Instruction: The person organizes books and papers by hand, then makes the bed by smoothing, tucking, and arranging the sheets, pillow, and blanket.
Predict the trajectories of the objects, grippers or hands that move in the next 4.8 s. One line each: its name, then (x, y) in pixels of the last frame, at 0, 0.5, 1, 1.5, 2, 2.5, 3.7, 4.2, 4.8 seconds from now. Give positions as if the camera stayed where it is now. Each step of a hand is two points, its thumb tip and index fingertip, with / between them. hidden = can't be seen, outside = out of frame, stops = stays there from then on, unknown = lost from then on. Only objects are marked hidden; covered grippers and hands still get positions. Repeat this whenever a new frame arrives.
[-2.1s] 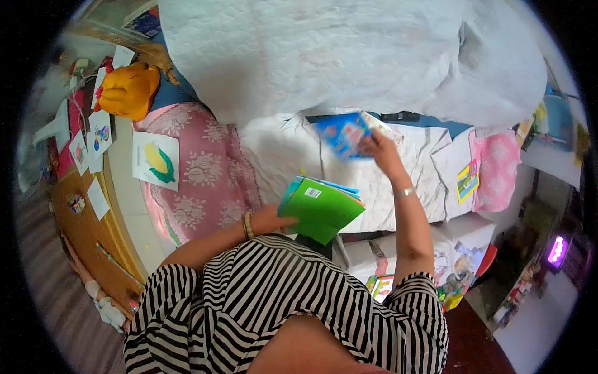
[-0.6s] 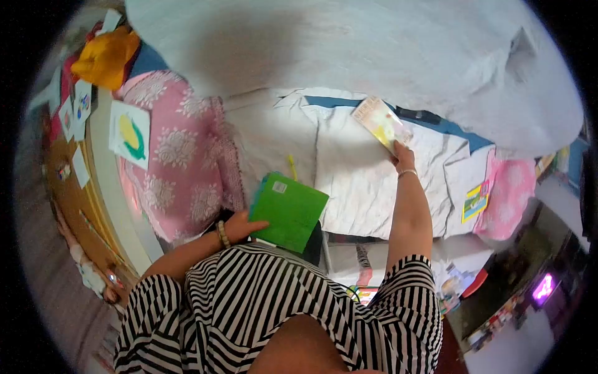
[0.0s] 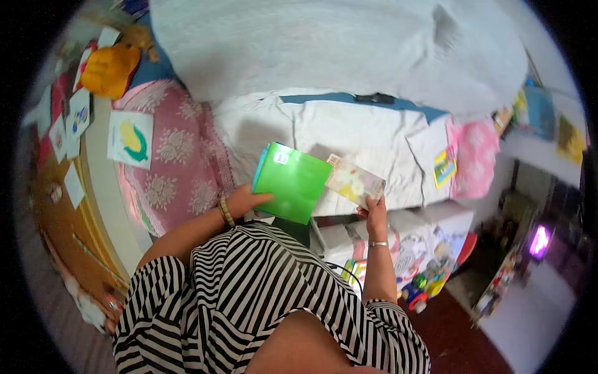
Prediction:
stack of books with green cover: (291, 182) (285, 207) (292, 227) (307, 240) (287, 231) (245, 217) (221, 210) (206, 202) (214, 219)
narrow beige booklet: (355, 181) (356, 269) (331, 295) (338, 312) (342, 314) (342, 310) (333, 300) (333, 295) (308, 321)
left hand: (271, 196)/(273, 192) (264, 214)/(268, 210) (271, 238)/(272, 235) (288, 252)/(287, 245) (263, 246)/(265, 241) (224, 233)/(229, 230) (202, 228)/(208, 223) (194, 237)/(194, 220) (194, 229)/(200, 226)
right hand: (368, 196)/(371, 191) (348, 288)/(348, 285) (318, 304)/(321, 299) (322, 315)/(324, 310) (328, 319)/(330, 313) (333, 313)/(337, 311) (330, 306)/(337, 302) (329, 300)/(332, 298) (303, 328)/(303, 326)

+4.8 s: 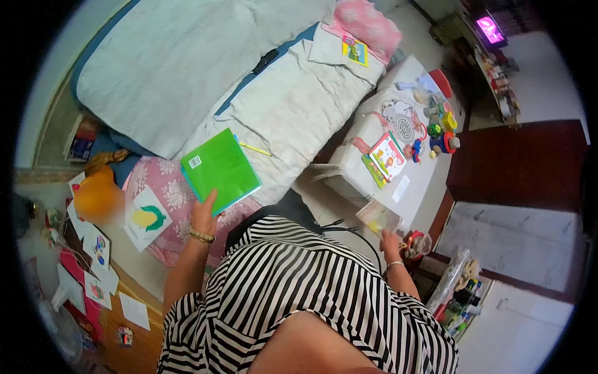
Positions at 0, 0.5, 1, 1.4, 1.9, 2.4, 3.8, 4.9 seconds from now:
stack of books with green cover: (221, 172) (200, 173) (219, 166) (211, 175) (184, 224) (177, 240) (179, 229) (271, 173)
narrow beige booklet: (378, 218) (395, 213) (407, 184) (406, 186) (406, 186) (406, 186) (408, 190) (414, 190)
left hand: (214, 190)/(217, 188) (201, 204)/(193, 188) (222, 190)/(218, 187) (213, 193)/(212, 192) (198, 249)/(187, 241) (174, 245)/(165, 244) (178, 238)/(180, 254) (270, 181)/(259, 186)
right hand: (384, 229)/(383, 230) (393, 223)/(388, 224) (397, 197)/(393, 199) (380, 179)/(376, 182) (361, 200)/(357, 201) (364, 235)/(361, 238) (398, 196)/(404, 199) (393, 171)/(394, 179)

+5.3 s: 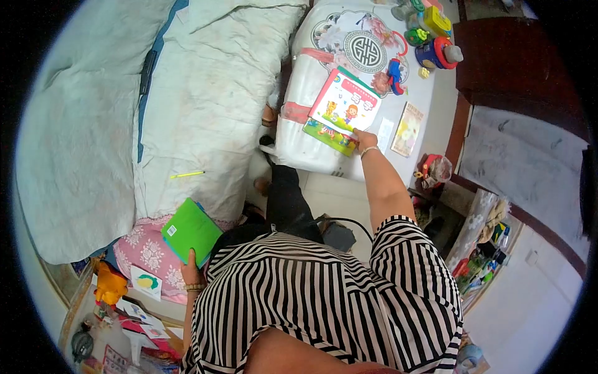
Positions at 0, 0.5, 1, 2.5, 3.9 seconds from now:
stack of books with green cover: (192, 233) (182, 242) (175, 273) (187, 277) (181, 280)
yellow pen: (188, 174) (188, 174) (188, 174) (188, 174) (173, 226)
left hand: (191, 250)/(190, 246) (185, 257)/(183, 252) (185, 281)/(184, 277) (196, 280)/(203, 283) (134, 254)/(139, 250)
right hand: (353, 130)/(358, 134) (364, 129)/(370, 135) (307, 172)/(309, 168) (222, 182)/(217, 182) (173, 254)/(174, 248)

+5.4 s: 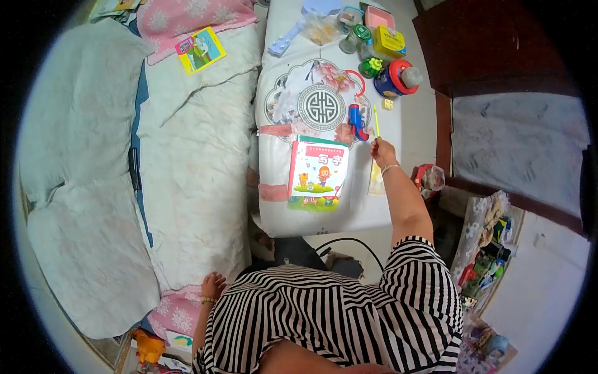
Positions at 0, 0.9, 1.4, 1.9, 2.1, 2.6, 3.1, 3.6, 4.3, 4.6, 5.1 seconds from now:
yellow pen: (376, 122) (374, 115) (370, 104) (370, 104) (370, 104) hidden hidden hidden hidden hidden hidden
black remote control: (135, 169) (135, 169) (135, 169) (135, 169) (135, 169) (135, 169) (135, 169) (135, 169) (145, 170) (200, 166) (308, 143)
left hand: (212, 273)/(215, 271) (215, 266)/(218, 265) (218, 268)/(220, 267) (219, 277)/(222, 275) (219, 295)/(222, 292) (214, 326)/(217, 322) (71, 303)/(66, 305) (67, 293)/(63, 295) stops
right hand: (377, 137)/(374, 140) (375, 129)/(372, 131) (355, 130)/(358, 123) (304, 192)/(299, 185) (304, 203)/(302, 195) (258, 246)/(258, 238) (161, 199)/(165, 198) (141, 174)/(144, 176) (140, 175)/(147, 172) (194, 167)/(192, 171) (310, 145)/(295, 144)

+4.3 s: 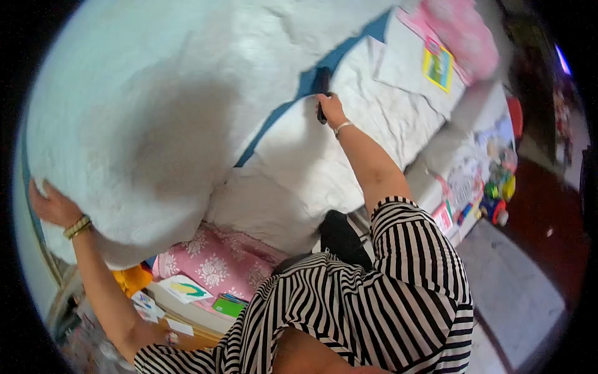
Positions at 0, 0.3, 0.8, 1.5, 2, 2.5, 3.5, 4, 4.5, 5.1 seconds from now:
black remote control: (322, 93) (409, 169) (445, 205) (458, 202) stops
large white quilted back cushion: (131, 136) (131, 136) (131, 136) (131, 136) (131, 136) (139, 144) hidden hidden hidden (164, 168)
left hand: (44, 178)/(33, 178) (43, 174)/(31, 173) (42, 164)/(31, 165) (43, 174)/(30, 175) (54, 217)/(40, 222) (61, 232)/(56, 238) unknown
right hand: (318, 95)/(322, 97) (418, 174)/(406, 170) (454, 214)/(448, 206) (376, 235)/(376, 230) (387, 204)/(386, 196) unknown

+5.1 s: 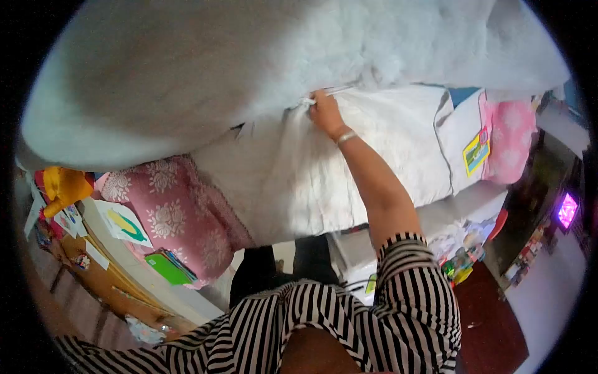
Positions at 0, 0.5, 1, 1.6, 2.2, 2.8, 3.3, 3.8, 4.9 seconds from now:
yellow picture book: (476, 151) (476, 151) (476, 151) (476, 151) (476, 151) (476, 151) (475, 136) (468, 184) (384, 278)
large white quilted back cushion: (192, 65) (172, 77) (175, 60) (180, 43) outside outside outside outside (192, 0)
white quilted seat cover: (322, 168) (309, 172) (324, 161) (339, 151) stops
right hand: (315, 97)/(317, 89) (287, 126)/(305, 110) unknown

